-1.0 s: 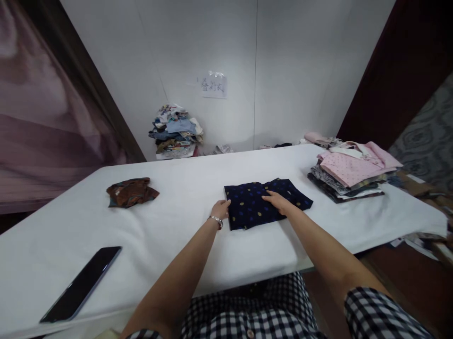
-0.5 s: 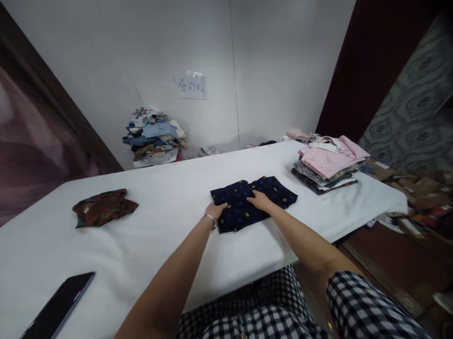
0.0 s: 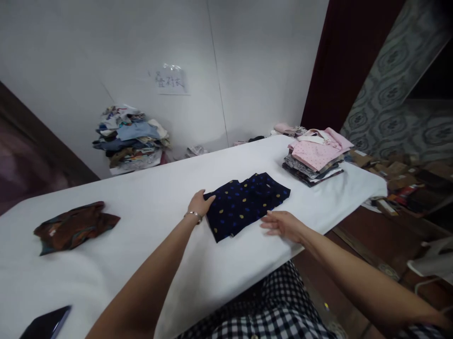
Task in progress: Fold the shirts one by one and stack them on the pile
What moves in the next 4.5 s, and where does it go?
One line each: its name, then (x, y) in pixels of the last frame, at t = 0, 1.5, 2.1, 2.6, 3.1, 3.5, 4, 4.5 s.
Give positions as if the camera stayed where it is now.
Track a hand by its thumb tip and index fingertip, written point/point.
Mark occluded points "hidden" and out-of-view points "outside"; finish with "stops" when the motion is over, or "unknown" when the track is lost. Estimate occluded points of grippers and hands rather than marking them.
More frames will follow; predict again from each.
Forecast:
navy polka-dot shirt: (244, 203) (243, 203) (225, 158) (228, 223) (229, 224) (230, 224) (231, 223) (234, 222)
left hand: (215, 196)/(207, 191) (238, 187)/(236, 181) (208, 146)/(202, 135) (209, 254)/(201, 229) (208, 225)/(204, 218) (206, 233)/(200, 229) (215, 222)/(218, 223) (215, 224)/(221, 222)
right hand: (265, 212)/(266, 216) (250, 206)/(251, 212) (246, 159)/(245, 157) (263, 239)/(253, 236) unknown

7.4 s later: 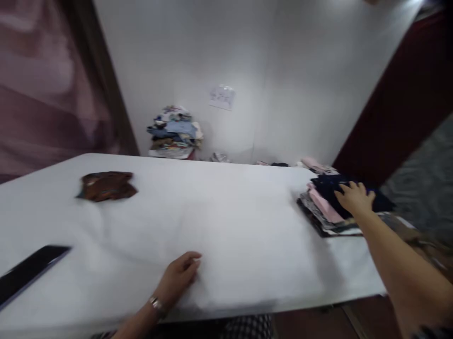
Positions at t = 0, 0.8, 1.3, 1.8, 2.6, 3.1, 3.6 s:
brown and teal patterned shirt: (107, 186) (107, 186) (100, 187) (113, 166) (206, 220) (203, 218) (198, 219)
left hand: (200, 261)/(201, 260) (127, 206)/(125, 202) (114, 190)/(102, 187) (120, 165)/(126, 163) (198, 227)/(201, 220) (220, 226)/(217, 227) (210, 232)/(212, 223)
right hand: (332, 190)/(335, 187) (235, 248)/(229, 237) unknown

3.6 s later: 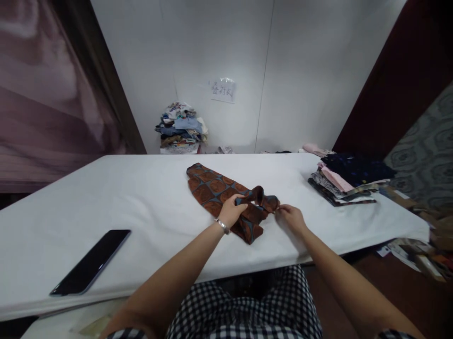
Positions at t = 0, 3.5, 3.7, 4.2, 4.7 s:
brown and teal patterned shirt: (230, 199) (235, 199) (235, 198) (233, 202) (240, 195)
left hand: (247, 205)/(246, 199) (213, 174)/(213, 178) (223, 202)/(222, 204) (226, 194)/(223, 195) (205, 185)/(204, 185)
right hand: (281, 210)/(275, 208) (265, 213)/(262, 203) (252, 227)/(245, 216) (259, 214)/(257, 211) (291, 198)/(291, 192)

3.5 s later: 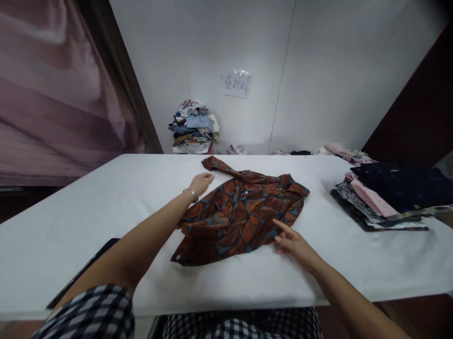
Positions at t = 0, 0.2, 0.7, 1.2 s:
left hand: (218, 183)/(218, 187) (227, 217)/(226, 217) (232, 204)/(228, 204) (209, 194)/(208, 194)
right hand: (275, 237)/(272, 221) (258, 253)/(251, 234) (267, 241)/(265, 234) (310, 223)/(309, 214)

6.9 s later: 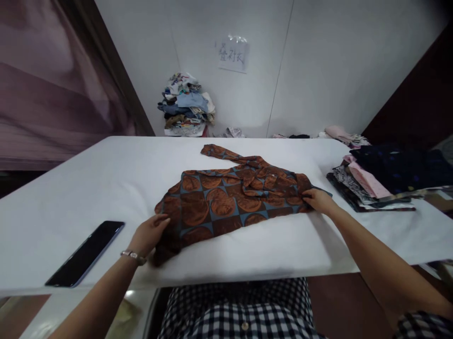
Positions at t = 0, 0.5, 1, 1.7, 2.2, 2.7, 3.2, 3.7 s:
left hand: (168, 217)/(167, 217) (195, 235)/(195, 224) (224, 206)/(233, 206) (227, 180)/(230, 183) (185, 210)/(181, 219) (171, 218)/(177, 213) (201, 231)/(200, 215) (175, 192)/(171, 190)
right hand: (304, 197)/(300, 195) (267, 182)/(270, 180) (249, 184)/(253, 185) (294, 189)/(286, 186) (296, 207)/(286, 202) (303, 207)/(294, 206) (301, 208)/(296, 203) (297, 185)/(295, 182)

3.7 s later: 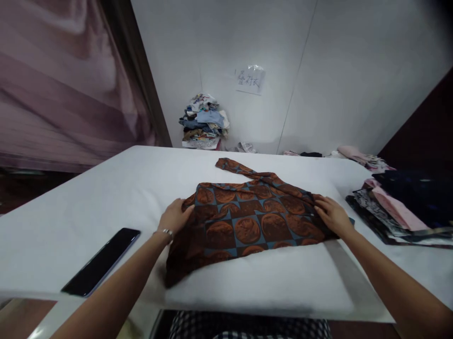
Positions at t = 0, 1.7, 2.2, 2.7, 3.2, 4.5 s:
brown and teal patterned shirt: (251, 219) (247, 218) (247, 215) (248, 216) (257, 217) (240, 220)
left hand: (193, 204)/(189, 201) (228, 247)/(231, 224) (227, 194)/(229, 196) (250, 181)/(247, 180) (235, 186)/(238, 183) (214, 175)/(214, 177)
right hand: (317, 207)/(314, 203) (280, 179)/(279, 180) (263, 194)/(259, 194) (276, 224)/(270, 218) (279, 183)/(277, 186) (248, 171)/(253, 170)

